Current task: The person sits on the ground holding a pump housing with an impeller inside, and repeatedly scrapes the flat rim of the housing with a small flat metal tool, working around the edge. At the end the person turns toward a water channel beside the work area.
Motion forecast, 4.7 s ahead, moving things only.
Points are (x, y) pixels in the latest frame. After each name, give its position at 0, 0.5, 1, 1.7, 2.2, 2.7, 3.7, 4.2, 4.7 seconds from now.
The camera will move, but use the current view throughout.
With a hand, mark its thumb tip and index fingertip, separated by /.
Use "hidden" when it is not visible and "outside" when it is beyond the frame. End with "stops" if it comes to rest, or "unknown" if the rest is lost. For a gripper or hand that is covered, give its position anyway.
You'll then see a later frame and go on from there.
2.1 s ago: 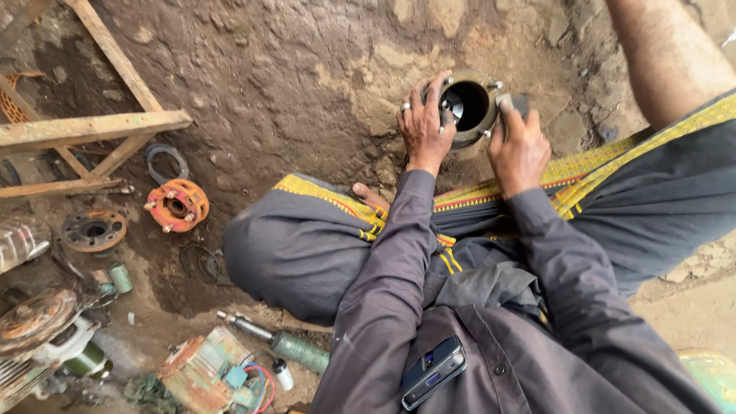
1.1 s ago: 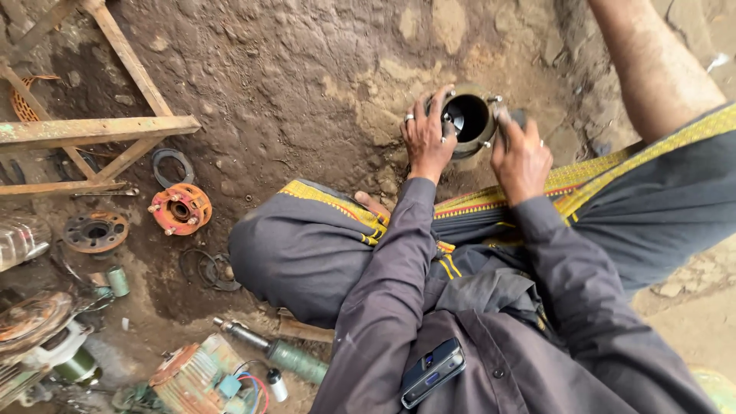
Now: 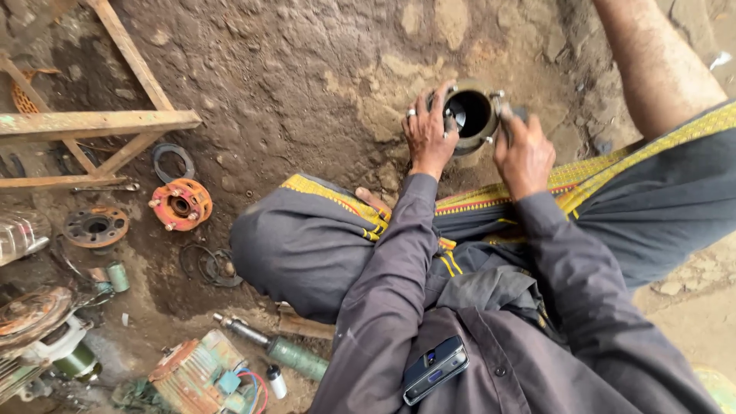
small flat metal scraper: (503, 108) (500, 105) (499, 102) (497, 105) (496, 111) (496, 111) (492, 100) (483, 115) (488, 105)
right hand: (501, 130)/(503, 116) (500, 128)/(501, 113) (500, 128)/(501, 110) (498, 133)/(497, 115) (496, 141)/(494, 120) (496, 133)/(494, 115) (494, 127)/(491, 109) (491, 133)/(483, 112) (493, 124)/(493, 103)

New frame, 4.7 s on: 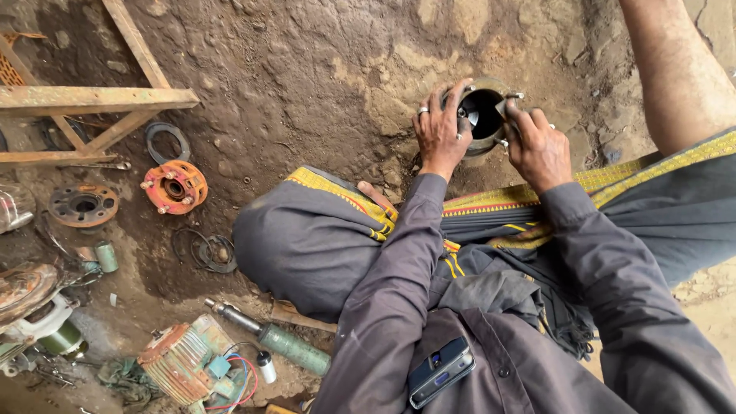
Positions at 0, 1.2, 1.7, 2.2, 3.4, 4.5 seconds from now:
small flat metal scraper: (504, 107) (500, 102) (498, 99) (498, 99) (500, 100) (513, 129)
right hand: (507, 127)/(509, 105) (506, 121)/(509, 108) (503, 120)/(506, 105) (504, 122)/(506, 102) (504, 123)/(506, 102) (512, 137)/(516, 122)

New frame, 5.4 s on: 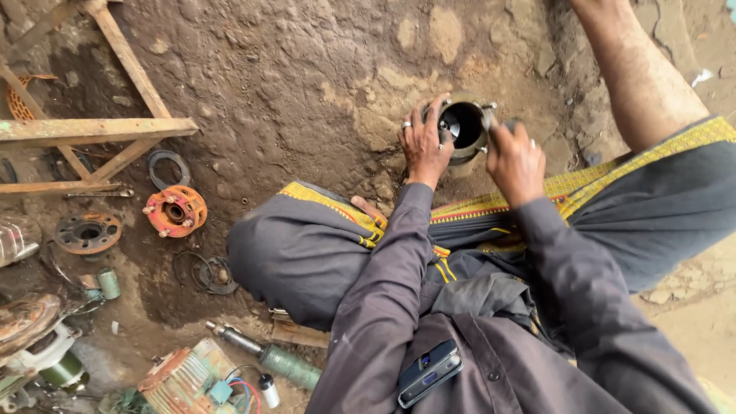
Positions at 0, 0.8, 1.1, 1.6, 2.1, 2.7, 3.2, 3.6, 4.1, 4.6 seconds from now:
small flat metal scraper: (489, 121) (496, 158) (496, 150) (497, 155) (497, 150) (500, 137) (503, 130) (497, 110) (491, 144) (486, 126)
right hand: (491, 137)/(491, 127) (500, 157)/(501, 145) (498, 165)/(502, 146) (494, 172)/(499, 150) (492, 169)/(498, 144) (496, 155)/(500, 131) (500, 147)/(501, 123) (500, 129)/(497, 109) (490, 158)/(492, 139) (484, 147)/(483, 127)

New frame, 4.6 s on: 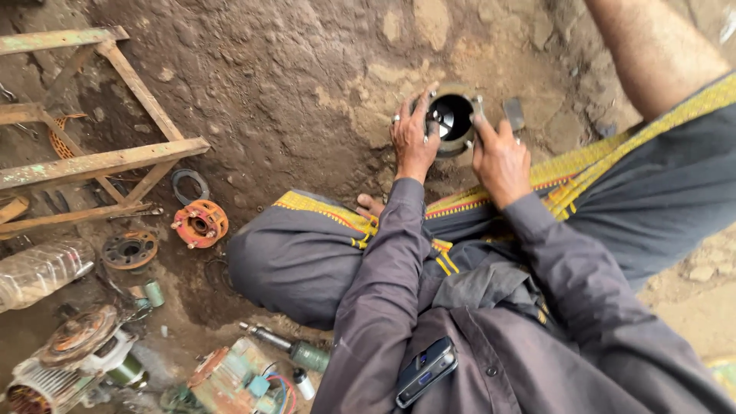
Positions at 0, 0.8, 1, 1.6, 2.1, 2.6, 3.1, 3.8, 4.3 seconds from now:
small flat metal scraper: (477, 112) (481, 112) (484, 111) (503, 118) (488, 121) (489, 125) (488, 123) stops
left hand: (433, 127)/(431, 85) (432, 126)/(433, 86) (432, 126)/(430, 88) (437, 97)/(439, 69) (437, 121)/(410, 88) (430, 108)/(407, 90) (427, 101)/(406, 94) (426, 99)/(411, 101) (421, 106)/(411, 105)
right hand: (477, 134)/(474, 113) (484, 132)/(483, 111) (487, 125)/(485, 107) (504, 125)/(515, 106) (489, 136)/(496, 114) (487, 140)/(495, 117) (487, 139)/(494, 116) (483, 140)/(490, 112) (482, 142)/(488, 113)

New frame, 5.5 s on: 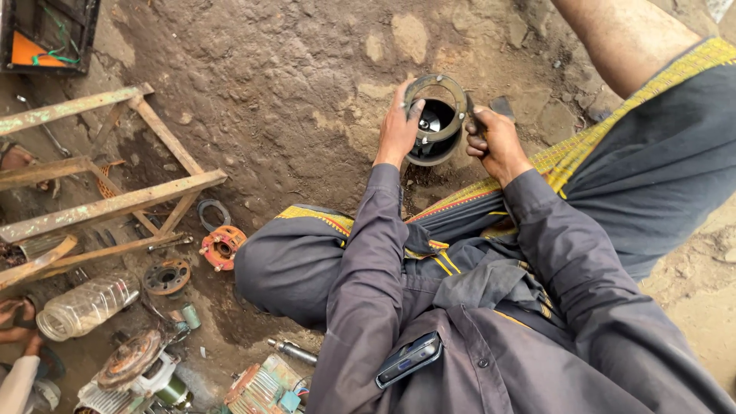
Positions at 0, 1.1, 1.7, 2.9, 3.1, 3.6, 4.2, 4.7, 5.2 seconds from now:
round metal pump housing with impeller: (435, 116) (432, 127) (432, 128) (435, 129) (436, 128) (435, 126) (437, 128) (434, 130) (429, 133)
small flat metal scraper: (470, 107) (463, 144) (462, 141) (464, 136) (471, 128) (456, 132) (464, 112) (464, 145) (462, 145)
left hand: (424, 100)/(412, 75) (417, 92)/(421, 90) (415, 94)/(420, 92) (418, 96)/(420, 99) (419, 95)/(421, 98) (422, 94)/(422, 94) (422, 93)/(422, 95) (418, 94)/(421, 93) (412, 96)/(411, 93)
right hand: (479, 113)/(472, 118) (465, 166)/(461, 142) (464, 163)/(460, 140) (484, 153)/(463, 134) (485, 148)/(467, 130) (483, 140)/(457, 129) (477, 137)/(459, 116) (464, 168)/(465, 144) (463, 172)/(462, 148)

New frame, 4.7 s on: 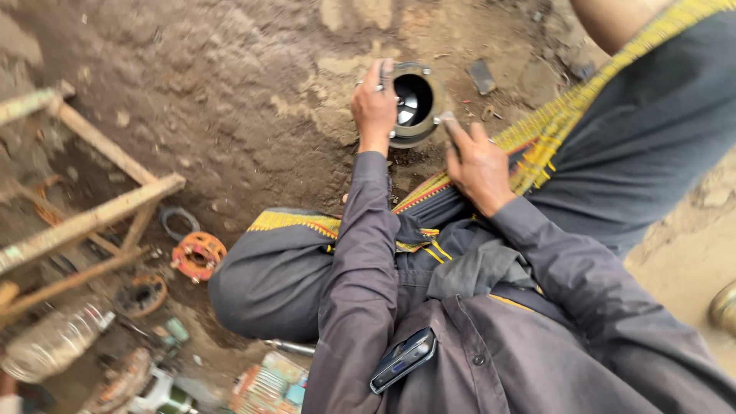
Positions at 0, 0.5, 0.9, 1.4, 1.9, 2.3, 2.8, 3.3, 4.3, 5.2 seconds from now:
small flat metal scraper: (447, 120) (445, 120) (443, 118) (443, 117) (440, 111) (444, 118) (440, 113) (440, 110) (441, 114) (442, 104)
left hand: (390, 64)/(391, 61) (383, 67)/(380, 62) (384, 66)/(374, 59) (384, 66)/(382, 60) (384, 68)/(383, 65) (386, 68)/(386, 65) (386, 67)/(386, 64) (387, 65)/(386, 62) (388, 62)/(391, 61) (394, 57)/(391, 47)
right hand: (450, 145)/(448, 119) (449, 150)/(446, 124) (451, 159)/(444, 127) (451, 149)/(443, 122) (450, 147)/(442, 119) (453, 151)/(443, 125) (454, 150)/(442, 119) (454, 145)/(442, 117) (455, 142)/(441, 118) (458, 131)/(441, 110)

